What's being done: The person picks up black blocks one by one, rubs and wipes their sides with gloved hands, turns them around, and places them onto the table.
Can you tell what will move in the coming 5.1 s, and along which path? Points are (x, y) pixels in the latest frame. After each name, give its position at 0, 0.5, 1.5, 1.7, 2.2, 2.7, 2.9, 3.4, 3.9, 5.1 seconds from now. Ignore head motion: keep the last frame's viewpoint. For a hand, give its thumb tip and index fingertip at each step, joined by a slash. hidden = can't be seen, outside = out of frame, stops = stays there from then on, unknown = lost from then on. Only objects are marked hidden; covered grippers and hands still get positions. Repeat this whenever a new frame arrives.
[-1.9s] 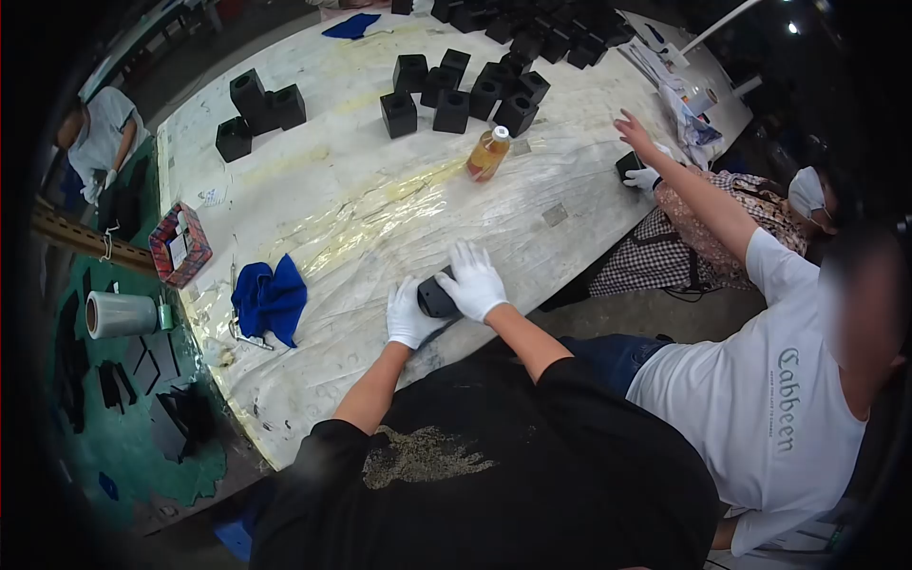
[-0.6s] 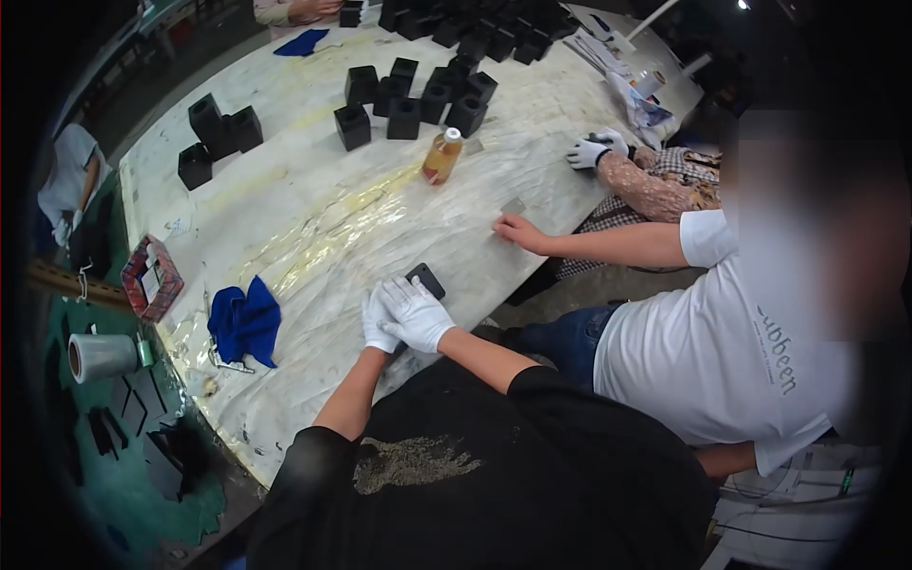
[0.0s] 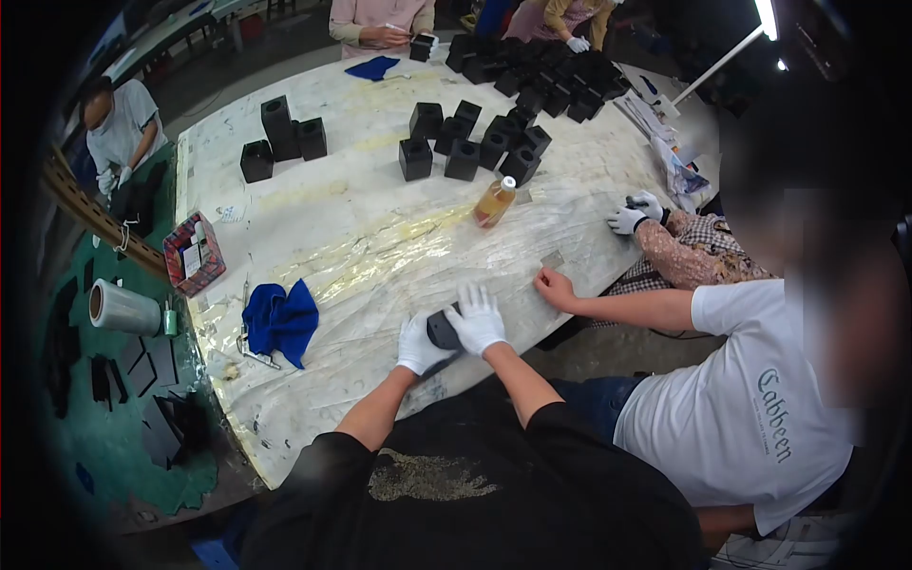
black block with a round hole: (445, 331) (427, 318) (417, 324) (423, 319) (415, 344) (413, 343) (404, 339) (415, 342) stops
left hand: (454, 344)/(438, 320) (421, 333)/(406, 317) (428, 344)/(404, 320) (425, 339)/(408, 314) (428, 359)/(398, 321) (423, 356)/(401, 331) (423, 355)/(405, 332) (423, 355)/(401, 326) (417, 346)/(403, 325) (424, 355)/(402, 326)
right hand: (447, 317)/(462, 293) (400, 345)/(403, 308) (421, 319)/(436, 294) (443, 307)/(463, 293) (417, 336)/(425, 310) (412, 362)/(416, 321) (397, 352)/(405, 311) (413, 363)/(418, 321) (390, 369)/(393, 329) (419, 365)/(423, 326)

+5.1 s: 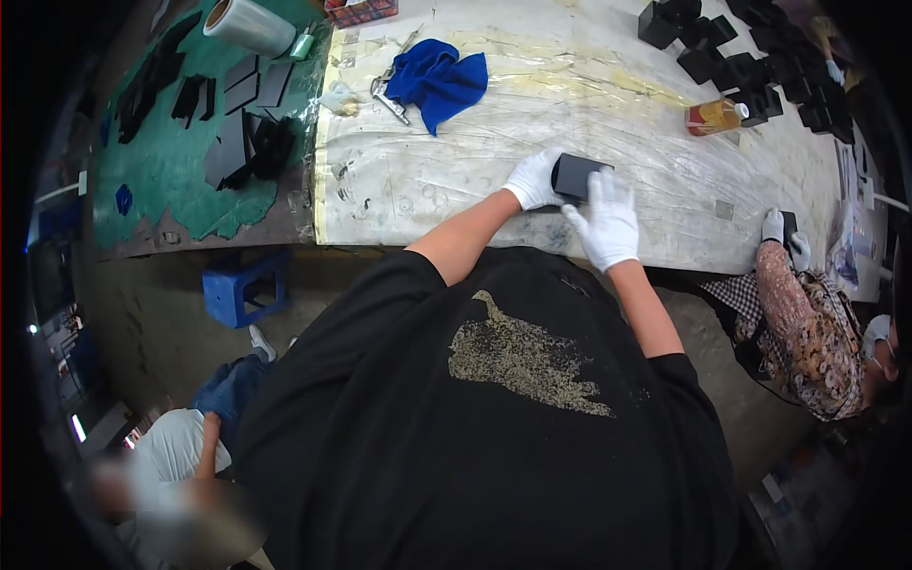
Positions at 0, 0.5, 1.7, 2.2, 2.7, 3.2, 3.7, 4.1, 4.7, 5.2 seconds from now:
black block with a round hole: (580, 178) (587, 173) (556, 166) (564, 170) (557, 169) (563, 172) (582, 154) (553, 148) (561, 150) (566, 147)
left hand: (570, 198)/(567, 157) (575, 184)/(577, 149) (553, 188)/(539, 147) (548, 179)/(550, 149) (558, 192)/(542, 151) (535, 158)/(552, 153) (574, 176)/(578, 126) (560, 174)/(555, 137) (557, 174)/(550, 128) (554, 168)/(551, 129)
right hand: (567, 202)/(595, 169) (644, 212)/(646, 203) (528, 199)/(540, 157) (517, 189)/(530, 147) (554, 184)/(577, 146) (526, 209)/(538, 161) (592, 176)/(604, 150) (547, 164)/(572, 125) (552, 170)/(574, 133) (526, 172)/(544, 129)

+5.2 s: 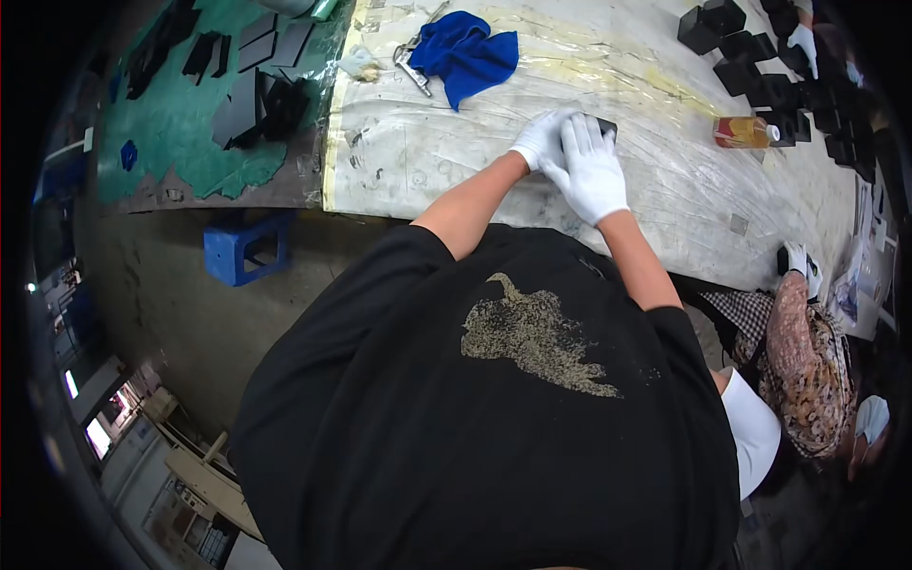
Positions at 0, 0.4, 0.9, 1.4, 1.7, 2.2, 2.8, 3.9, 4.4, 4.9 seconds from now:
black block with a round hole: (591, 138) (588, 138) (583, 140) (569, 135) (583, 135) (574, 131) (578, 141) (584, 136) (591, 136) hidden
left hand: (576, 158)/(578, 118) (581, 156)/(575, 115) (579, 168)/(575, 115) (577, 154)/(579, 118) (586, 152)/(588, 123) (586, 144)/(600, 127) (575, 149)/(584, 123) (585, 147)/(588, 127) (572, 115)/(597, 117) (580, 124)/(594, 120)
right hand: (549, 160)/(573, 118) (564, 197)/(579, 159) (586, 137)/(612, 108) (555, 149)/(575, 113) (577, 166)/(599, 133) (565, 144)/(592, 108) (561, 152)/(589, 115) (565, 168)/(592, 126) (563, 167)/(592, 124) (560, 139)/(589, 103)

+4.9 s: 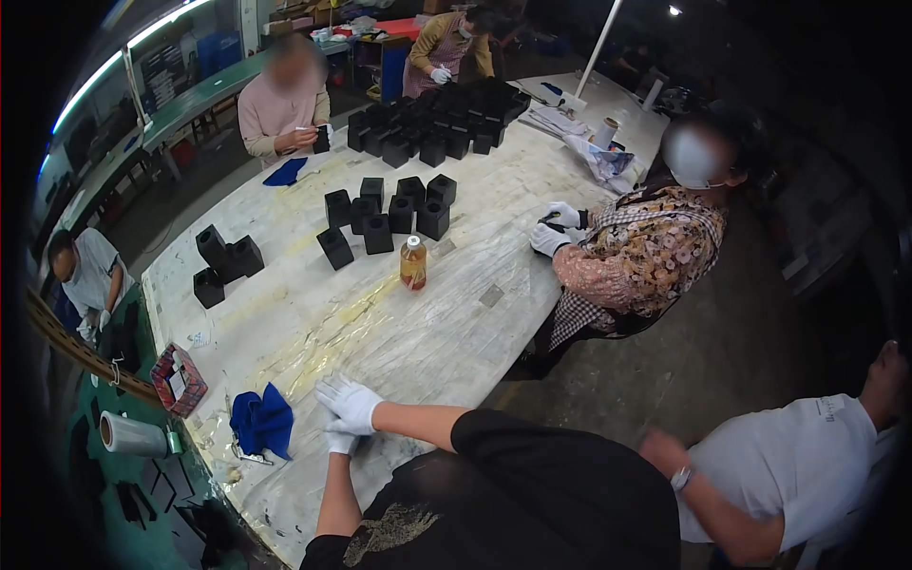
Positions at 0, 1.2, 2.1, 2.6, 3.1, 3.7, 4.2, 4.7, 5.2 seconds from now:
left hand: (340, 400)/(346, 386) (318, 390)/(300, 373) unknown
right hand: (330, 427)/(322, 389) (366, 389)/(374, 372) (348, 379)/(346, 370) (341, 385)/(340, 372) (350, 381)/(347, 371) (345, 385)/(344, 374) (336, 379)/(335, 366) (343, 371)/(330, 363) (352, 388)/(357, 372)

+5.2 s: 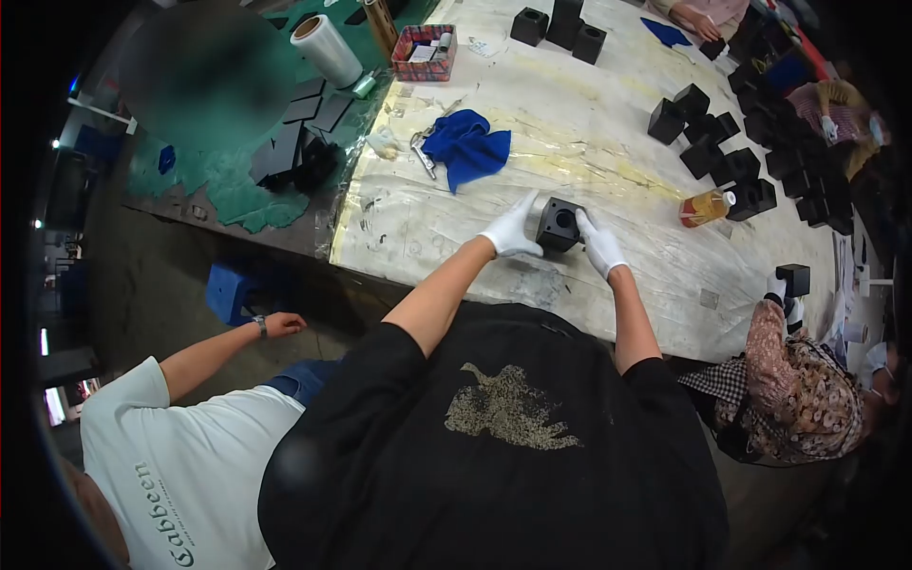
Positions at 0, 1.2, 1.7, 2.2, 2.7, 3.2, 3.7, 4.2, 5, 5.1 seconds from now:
left hand: (539, 252)/(534, 187) (542, 176)/(546, 124) (557, 246)/(562, 200) (551, 244)/(562, 215) (565, 229)/(568, 209) (537, 234)/(558, 216) (556, 235)/(558, 208) (555, 240)/(555, 208) (553, 247)/(553, 205) (550, 248)/(551, 203)
right hand: (577, 214)/(587, 210) (543, 217)/(560, 190) (536, 222)/(559, 187) (525, 238)/(544, 208) (541, 221)/(565, 192) (525, 237)/(544, 202) (548, 229)/(573, 201) stops

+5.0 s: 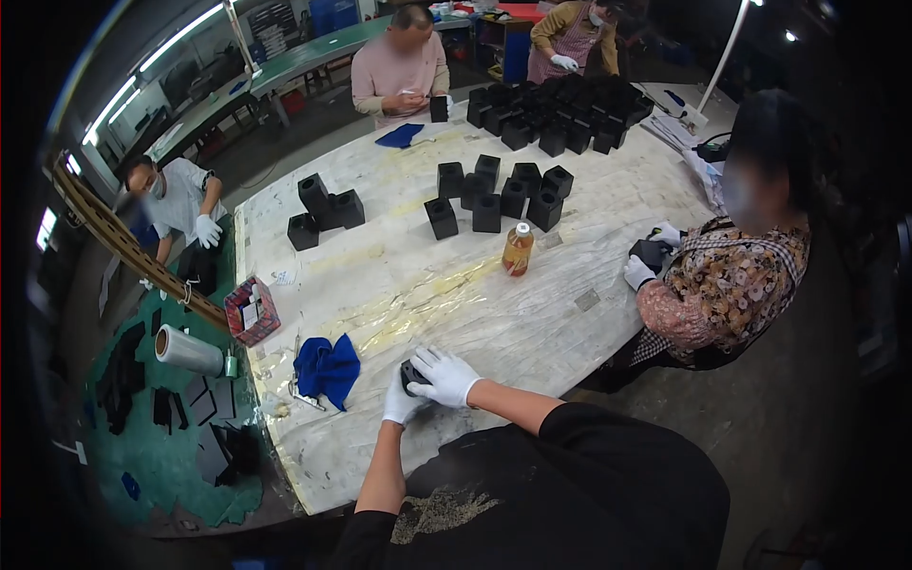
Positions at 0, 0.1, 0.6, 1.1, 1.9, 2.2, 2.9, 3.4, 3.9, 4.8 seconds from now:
left hand: (435, 393)/(411, 364) (435, 395)/(409, 364) (376, 394)/(362, 375) (248, 374)/(228, 352) (277, 381)/(252, 360) (206, 405)/(171, 394) (304, 377)/(284, 361) (435, 397)/(402, 356) (437, 388)/(415, 359) (433, 390)/(412, 361)
right hand: (414, 388)/(416, 357) (414, 388)/(416, 357) (422, 378)/(425, 347) (421, 372)/(427, 338) (426, 371)/(432, 341) (422, 373)/(429, 345) (417, 377)/(420, 348) (406, 401)/(400, 364) (408, 378)/(411, 342) (453, 372)/(461, 354)

